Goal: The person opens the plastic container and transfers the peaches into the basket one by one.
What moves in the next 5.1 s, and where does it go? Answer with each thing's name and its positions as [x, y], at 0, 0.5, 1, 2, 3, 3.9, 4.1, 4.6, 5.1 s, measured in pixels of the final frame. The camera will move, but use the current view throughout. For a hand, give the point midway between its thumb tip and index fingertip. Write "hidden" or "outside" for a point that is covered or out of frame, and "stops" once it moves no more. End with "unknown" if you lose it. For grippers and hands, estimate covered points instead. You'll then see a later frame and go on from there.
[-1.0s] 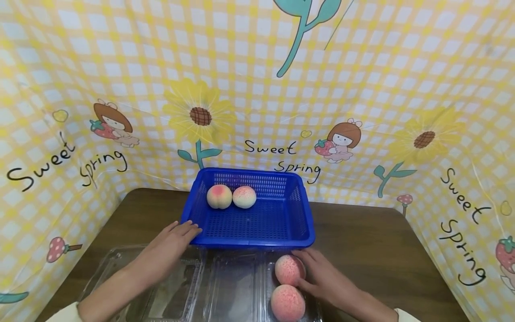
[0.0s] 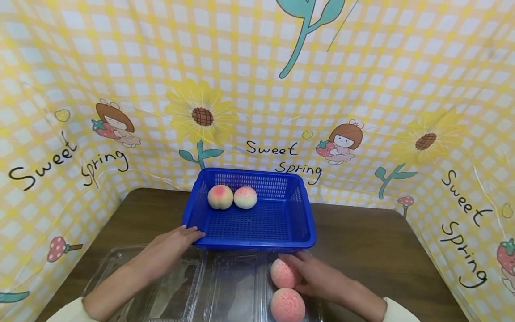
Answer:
pink peach: [284, 274] [288, 273] [297, 271] [302, 254] [288, 218] [251, 193] [244, 193] [223, 202] [216, 211]
right hand: [274, 268] [278, 270] [288, 271] [292, 253] [276, 216] [242, 195] [233, 193] [211, 201] [206, 210]

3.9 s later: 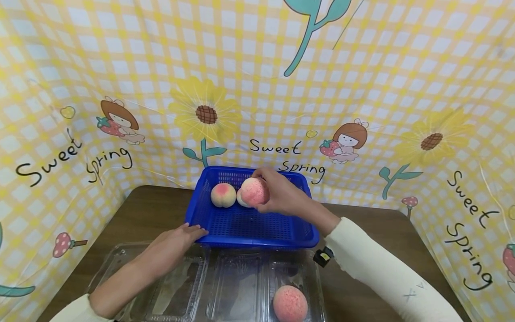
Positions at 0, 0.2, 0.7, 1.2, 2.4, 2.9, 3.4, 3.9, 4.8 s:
pink peach: [254, 191] [247, 192] [226, 201] [219, 209] [218, 214] stops
right hand: [246, 193] [236, 192] [215, 199] [209, 208] [204, 210] [226, 201] [254, 255] [269, 295] [273, 299]

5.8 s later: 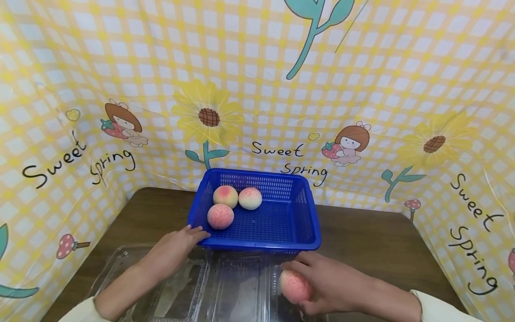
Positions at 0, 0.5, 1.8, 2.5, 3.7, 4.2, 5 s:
pink peach: [296, 285] [299, 267] [278, 211] [264, 198] [245, 210] [246, 215] hidden
right hand: [282, 283] [285, 265] [265, 212] [250, 199] [231, 210] [232, 215] unknown

